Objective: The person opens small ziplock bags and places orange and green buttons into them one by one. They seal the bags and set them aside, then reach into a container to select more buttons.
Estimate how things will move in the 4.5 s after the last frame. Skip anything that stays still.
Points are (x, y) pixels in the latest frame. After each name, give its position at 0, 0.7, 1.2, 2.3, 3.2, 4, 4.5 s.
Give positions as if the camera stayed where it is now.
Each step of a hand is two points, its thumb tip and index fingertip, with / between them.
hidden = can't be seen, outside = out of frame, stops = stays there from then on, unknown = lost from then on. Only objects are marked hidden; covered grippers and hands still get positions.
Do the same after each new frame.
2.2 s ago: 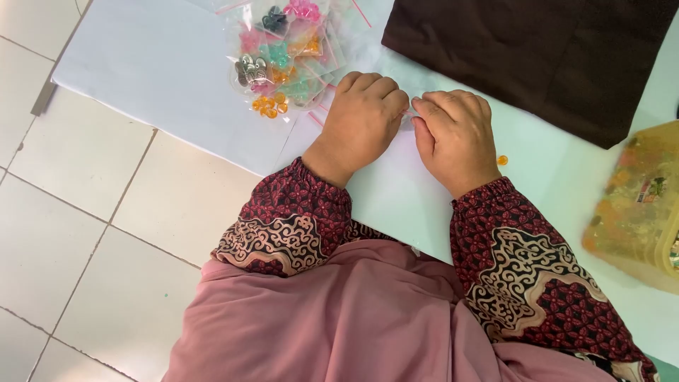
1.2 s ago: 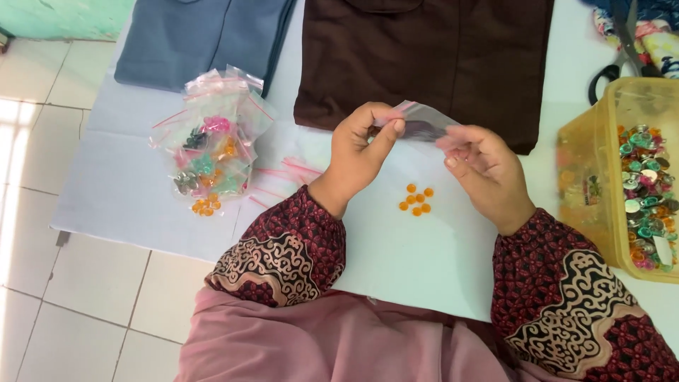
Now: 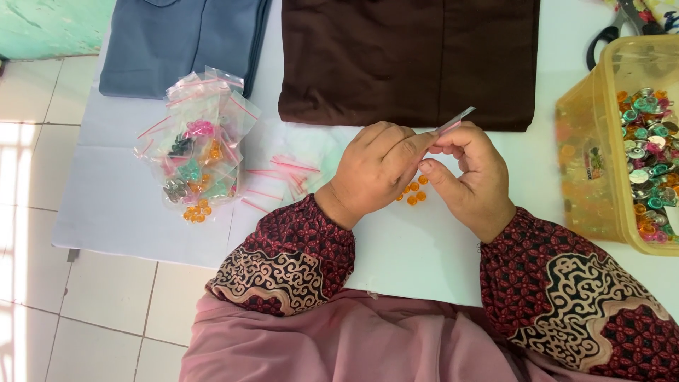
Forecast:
small clear ziplock bag: (450, 124) (436, 117) (427, 111) (448, 111) (454, 116) stops
left hand: (423, 145)/(432, 138) (435, 156)/(447, 147) (438, 158)/(441, 142) (430, 149)/(440, 116) stops
right hand: (422, 160)/(435, 144) (444, 140)/(438, 139) (442, 145)/(444, 145) (436, 150)/(434, 143) stops

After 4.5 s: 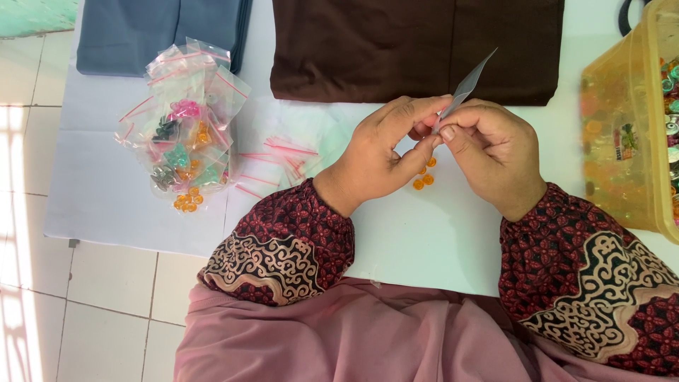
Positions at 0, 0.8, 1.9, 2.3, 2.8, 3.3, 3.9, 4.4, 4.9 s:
right hand: (444, 125)/(437, 132) (441, 124)/(436, 131) (436, 127)/(431, 135) (435, 127)/(431, 135) (431, 130)/(430, 135) (427, 132)/(432, 134) (434, 126)/(434, 133) stops

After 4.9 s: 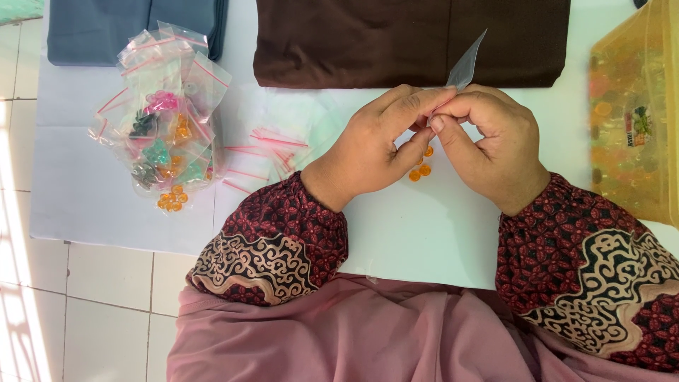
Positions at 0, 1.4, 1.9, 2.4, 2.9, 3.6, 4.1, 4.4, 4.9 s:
small clear ziplock bag: (462, 69) (448, 72) (446, 71) (446, 71) (450, 74) (451, 78) (449, 76) (427, 92) (439, 122)
left hand: (429, 126)/(450, 89) (422, 114)/(435, 94) (423, 115)/(434, 90) (424, 114)/(433, 88) (424, 114)/(433, 88) (430, 119)/(435, 91) (426, 116)/(435, 93) (429, 116)/(433, 126) (441, 131)/(424, 144)
right hand: (434, 111)/(431, 121) (427, 118)/(438, 107) (432, 120)/(434, 109) (435, 118)/(434, 109) (436, 116)/(433, 112) (433, 117)/(436, 115) (434, 117)/(434, 118) (453, 112)/(458, 93) (444, 127)/(445, 123)

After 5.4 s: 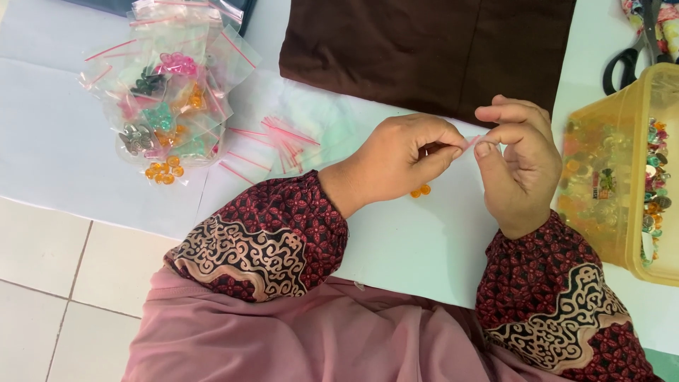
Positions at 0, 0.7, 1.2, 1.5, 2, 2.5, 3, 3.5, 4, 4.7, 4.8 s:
small clear ziplock bag: (470, 143) (438, 109) (442, 113) (441, 99) (436, 112) (458, 115) (459, 137) (460, 130) (455, 147) (462, 148) (463, 148)
left hand: (457, 149)/(462, 156) (458, 149)/(444, 154) (453, 147)/(464, 145) (450, 143)/(456, 144) (445, 154)/(435, 156) (435, 153)/(427, 154) (468, 134)/(481, 110) (457, 141)/(480, 125) (451, 137)/(469, 127) (449, 123)/(457, 132) (457, 140)/(461, 122)
right hand: (484, 140)/(477, 146) (449, 154)/(463, 151) (472, 142)/(464, 143) (450, 150)/(461, 142) (466, 152)/(456, 154) (486, 140)/(481, 142) (471, 149)/(465, 160) (465, 150)/(475, 156) (485, 152)/(450, 156) (455, 155)/(474, 144) (480, 148)/(501, 146)

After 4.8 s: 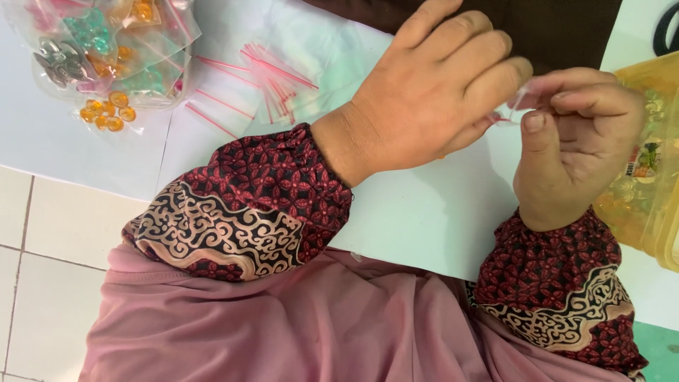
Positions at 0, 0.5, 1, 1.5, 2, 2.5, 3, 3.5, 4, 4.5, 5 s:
small clear ziplock bag: (513, 104) (456, 82) (448, 102) (444, 108) (431, 107) (433, 106) (443, 106) (455, 101) (464, 106) (462, 37) (464, 59)
round orange button: (441, 153) (441, 153) (441, 153) (441, 153) (441, 153) (441, 153) (441, 153) (441, 153) (441, 153) (442, 151) (451, 142)
left hand: (507, 93)/(519, 68) (453, 99)/(493, 34) (438, 136)/(479, 56) (434, 132)/(468, 75) (409, 137)/(464, 82) (414, 110)/(475, 69) (429, 143)/(483, 72) (443, 134)/(476, 76) (464, 119)/(483, 80) (464, 78)/(466, 15) (458, 93)/(472, 37)
right hand: (536, 106)/(565, 105) (467, 122)/(469, 110) (481, 114)/(471, 100) (458, 95)/(453, 98) (490, 98)/(475, 94) (456, 94)/(446, 86) (480, 90)/(453, 97) (473, 106)/(476, 116) (470, 107)/(476, 97) (441, 157)/(437, 141) (450, 146)/(445, 143)

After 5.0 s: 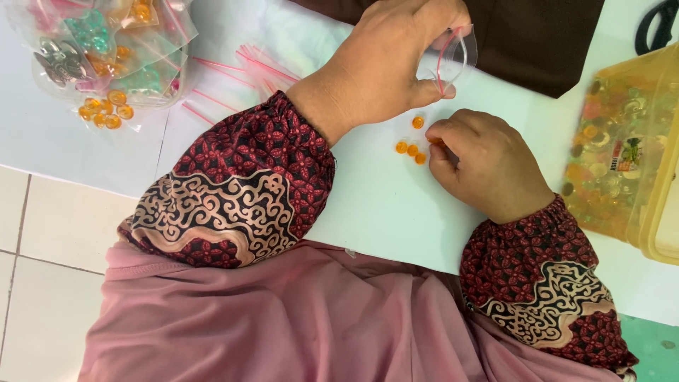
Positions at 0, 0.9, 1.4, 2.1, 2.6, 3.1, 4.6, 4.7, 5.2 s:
small clear ziplock bag: (450, 59) (449, 79) (452, 108) (449, 115) (452, 61) (448, 63) (460, 117) (458, 113) (450, 54)
round orange button: (427, 134) (427, 134) (427, 134) (427, 134) (427, 134) hidden (479, 115) hidden hidden
round orange button: (440, 140) (458, 123) hidden hidden hidden hidden hidden hidden hidden
round orange button: (418, 122) (418, 122) (418, 122) (418, 122) (418, 122) hidden (476, 117) hidden hidden
left hand: (446, 92)/(457, 38) (434, 110)/(459, 54) (440, 128)/(465, 87) (444, 140)/(462, 102) (459, 101)/(466, 44) (453, 101)/(459, 44) (463, 151)/(477, 102) (461, 145)/(474, 95) (456, 91)/(463, 38)
right hand: (440, 144)/(435, 141) (463, 127)/(460, 121) (474, 117)/(471, 108) (459, 119)/(460, 121) (455, 123)/(450, 108) (438, 122)/(403, 107) (487, 122)/(498, 121) (491, 121)/(502, 118) (408, 167)/(416, 138)

